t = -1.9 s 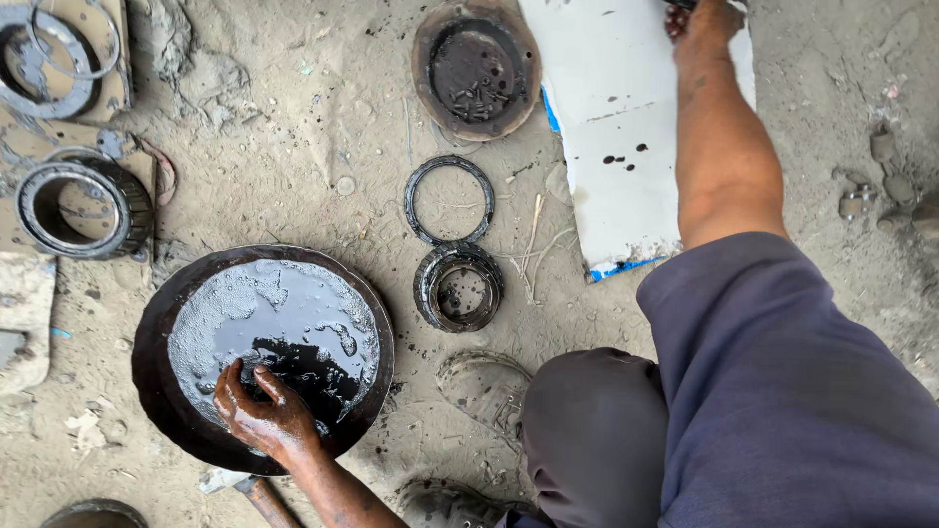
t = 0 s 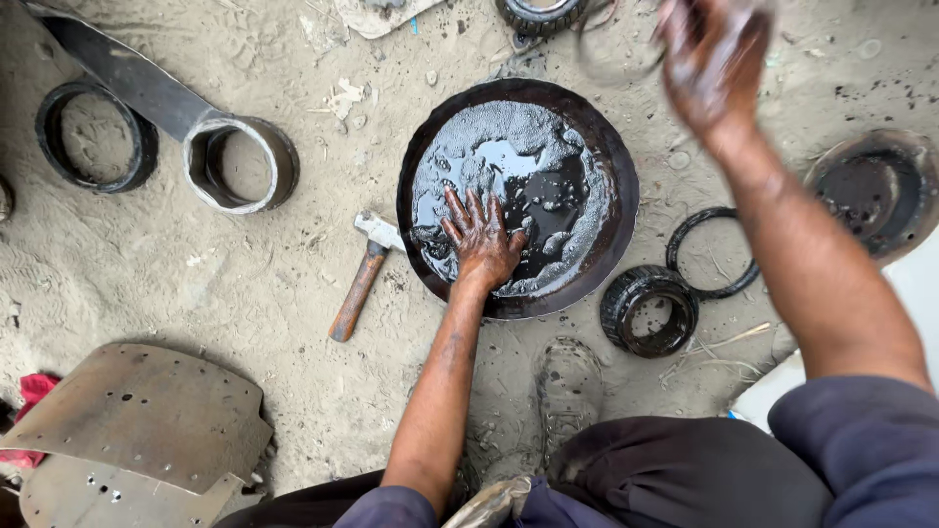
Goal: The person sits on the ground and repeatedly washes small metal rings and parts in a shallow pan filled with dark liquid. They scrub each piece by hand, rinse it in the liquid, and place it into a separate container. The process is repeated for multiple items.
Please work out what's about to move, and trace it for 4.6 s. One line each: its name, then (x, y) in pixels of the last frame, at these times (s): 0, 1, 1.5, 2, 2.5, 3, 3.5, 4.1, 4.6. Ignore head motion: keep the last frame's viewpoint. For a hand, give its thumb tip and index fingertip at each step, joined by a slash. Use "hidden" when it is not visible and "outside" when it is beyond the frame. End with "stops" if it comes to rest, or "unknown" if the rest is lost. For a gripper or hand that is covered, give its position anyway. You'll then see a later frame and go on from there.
thin metal rings: (622, 41) hidden hidden (665, 90) (570, 164) (584, 181) (535, 184) (436, 180) (441, 201)
dark soaked rag: hidden (475, 230) (475, 230) (475, 230) (475, 230) (475, 230) (475, 230) (475, 230) (487, 213)
tapered roller bearing: (540, 9) outside hidden hidden hidden hidden (530, 16) stops
left hand: (524, 234)/(489, 192) outside outside (597, 76)/(591, 46) (544, 224)/(548, 167) (517, 191)/(517, 178) (497, 183)/(497, 169) (453, 164)/(446, 154) (438, 225)/(429, 195)

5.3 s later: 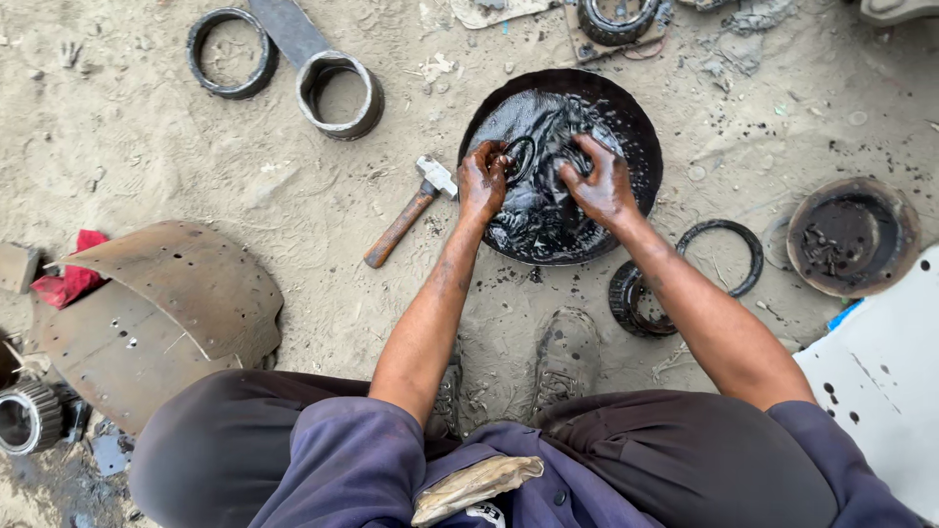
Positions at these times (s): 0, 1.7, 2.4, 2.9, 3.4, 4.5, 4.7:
thin metal rings: (515, 158) hidden (550, 148) (563, 153) (563, 158) (553, 147) (554, 147)
dark soaked rag: (558, 158) hidden (590, 162) (592, 158) (599, 152) (591, 183) (589, 184)
right hand: (561, 163)/(569, 132) (454, 200)/(459, 173) (585, 149)/(592, 151) (581, 148)/(592, 132) (587, 155)/(596, 154) (580, 164)/(571, 156) (581, 163)/(573, 157)

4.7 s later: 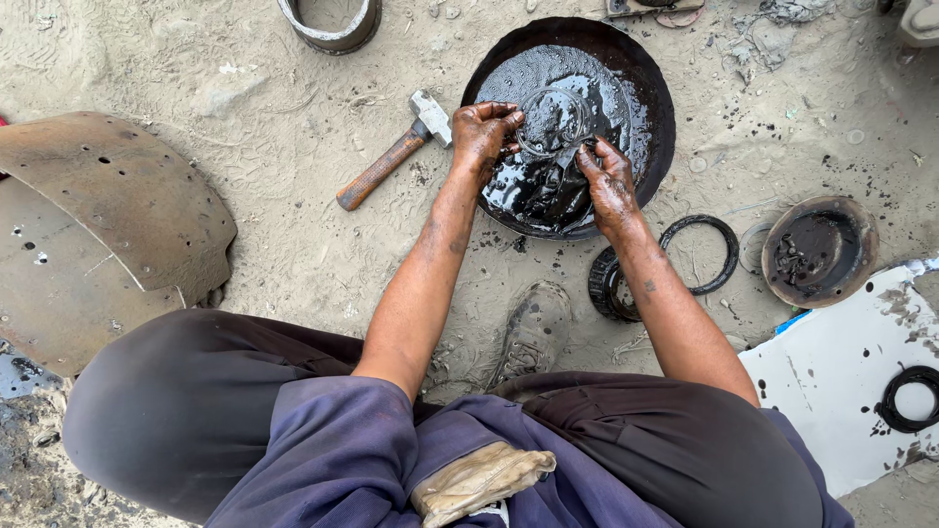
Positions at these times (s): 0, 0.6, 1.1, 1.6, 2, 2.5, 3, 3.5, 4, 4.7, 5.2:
thin metal rings: (553, 122) (556, 124) (554, 131) (549, 129) (552, 127) (529, 115) (504, 116) (500, 128) (518, 118) (553, 114) (551, 124)
dark soaked rag: (569, 169) (572, 168) (577, 168) (573, 167) (578, 166) (581, 164) (588, 139) (547, 148) (538, 120) (565, 141) (550, 142)
left hand: (521, 115)/(520, 108) (522, 119)/(521, 107) (520, 125)/(520, 115) (520, 118)/(520, 109) (529, 121)/(522, 105) (520, 107)/(521, 106) (518, 118)/(507, 102) (502, 125)/(501, 114) (512, 114)/(518, 121) (538, 95)/(544, 99) (548, 111)/(552, 111)
right hand: (579, 148)/(571, 139) (576, 150)/(573, 144) (578, 156)/(576, 148) (572, 157)/(579, 144) (576, 153)/(578, 143) (602, 139)/(594, 139) (574, 136)/(604, 113) (551, 168)/(544, 121) (543, 122)/(549, 94) (570, 133)/(602, 103) (562, 132)/(573, 110)

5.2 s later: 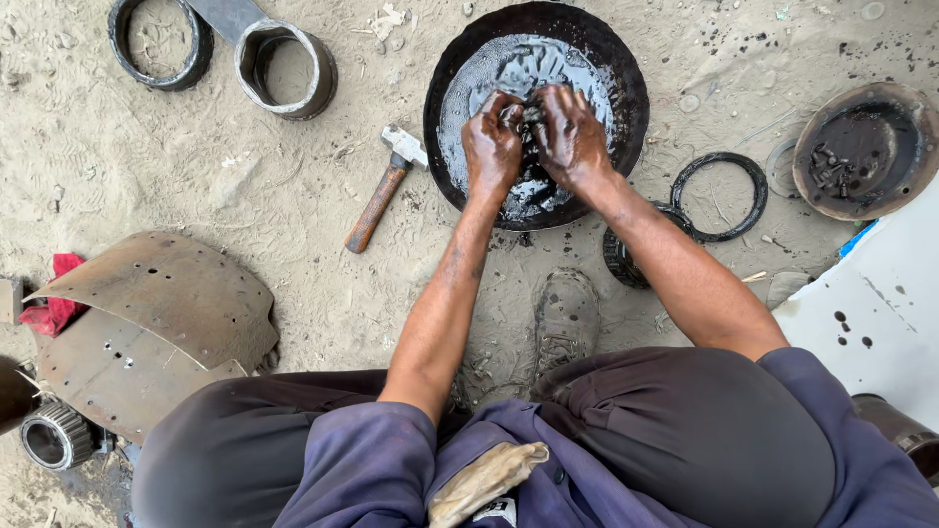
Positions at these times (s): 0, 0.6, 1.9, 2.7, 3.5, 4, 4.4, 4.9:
thin metal rings: (525, 117) (529, 125) (529, 121) (469, 129) (471, 131) (490, 130) (491, 134) (492, 124)
dark soaked rag: (534, 132) (534, 139) (531, 145) (515, 141) (528, 119) (500, 126) stops
left hand: (512, 109)/(518, 107) (506, 104)/(513, 96) (499, 124)/(501, 114) (455, 105)/(461, 102) (441, 110)/(460, 101) (480, 121)/(500, 114) (466, 119)/(490, 113) (467, 102)/(492, 101)
right hand: (543, 118)/(546, 91) (554, 130)/(555, 102) (545, 134)/(554, 119) (518, 160)/(527, 108) (539, 140)/(534, 99) (497, 133)/(502, 104) (511, 151)/(517, 118) (501, 145)/(501, 123)

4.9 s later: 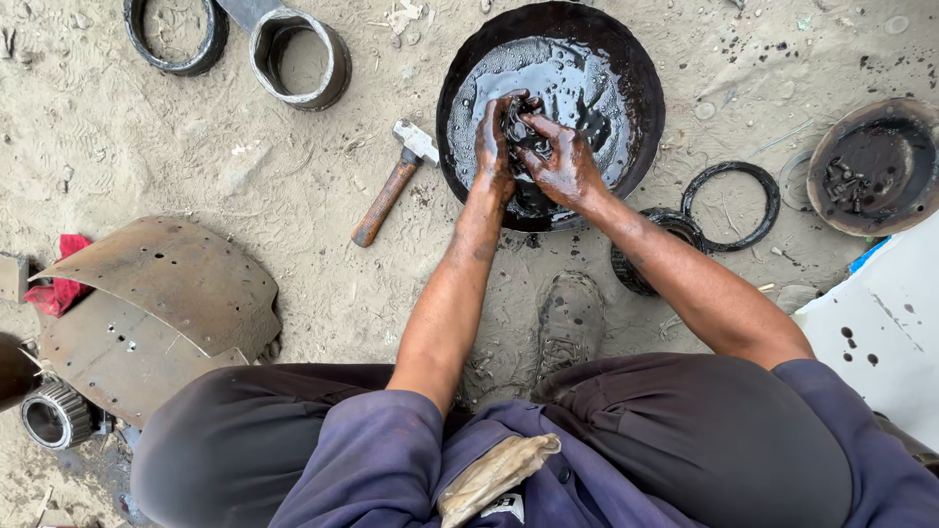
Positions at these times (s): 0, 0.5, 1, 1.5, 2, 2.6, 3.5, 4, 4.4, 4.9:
thin metal rings: (519, 123) (493, 127) (498, 131) (498, 123) (508, 130) (498, 128) (515, 127) (533, 120) (534, 99) (529, 111)
dark soaked rag: (528, 132) (567, 106) (563, 144) (570, 140) (553, 130) (548, 139) (561, 130) (554, 120) (561, 130) (551, 144)
left hand: (495, 100)/(520, 100) (461, 100)/(501, 92) (473, 107)/(498, 95) (462, 104)/(491, 98) (511, 118)/(513, 114) (502, 124)/(502, 114) (505, 113)/(512, 108) (518, 114)/(526, 108) (503, 106)/(513, 104) (501, 112)/(509, 106)
right hand: (528, 144)/(528, 122) (552, 139)/(590, 78) (549, 157)/(551, 111) (585, 143)/(552, 113) (564, 127)/(573, 97) (580, 149)/(563, 97) (557, 113)/(554, 117) (557, 120)/(561, 98) (556, 126)/(578, 125) (541, 131)/(568, 132)

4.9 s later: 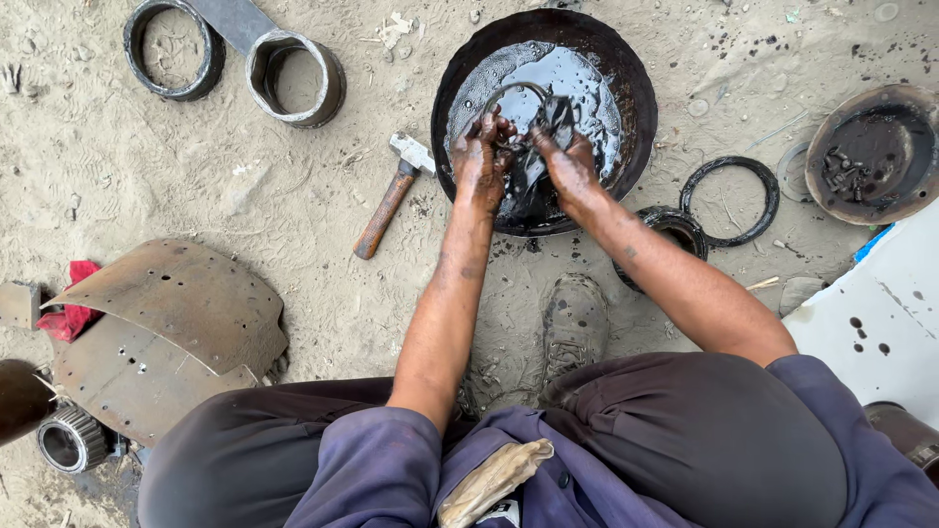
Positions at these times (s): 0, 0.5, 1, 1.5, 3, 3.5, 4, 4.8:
thin metal rings: (518, 113) (490, 95) (510, 132) (543, 107) hidden hidden hidden hidden
dark soaked rag: (546, 144) (547, 161) (547, 161) (547, 161) (547, 161) (547, 161) (547, 161) (534, 125)
left hand: (490, 116)/(498, 109) (468, 101)/(473, 91) (474, 130)/(480, 131) (518, 101)/(523, 90) (548, 119)/(540, 104) (542, 125)/(537, 110) (578, 168)/(561, 94) (539, 118)/(519, 81)
right hand: (532, 132)/(560, 130) (533, 130)/(559, 91) (519, 136)/(532, 102) (564, 108)/(569, 93) unknown

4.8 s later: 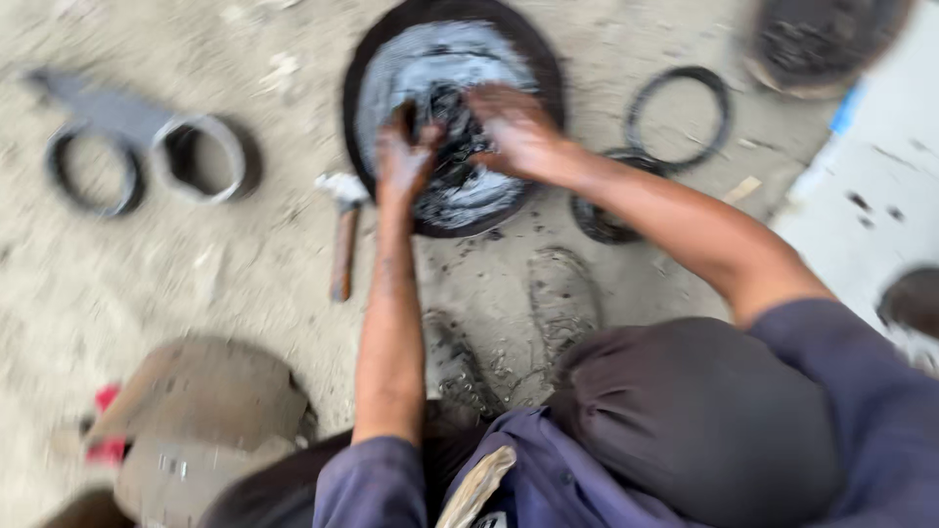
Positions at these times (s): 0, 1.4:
left hand: (434, 129)/(402, 102) (500, 169)/(502, 163)
right hand: (473, 162)/(465, 88) (528, 113)/(520, 80)

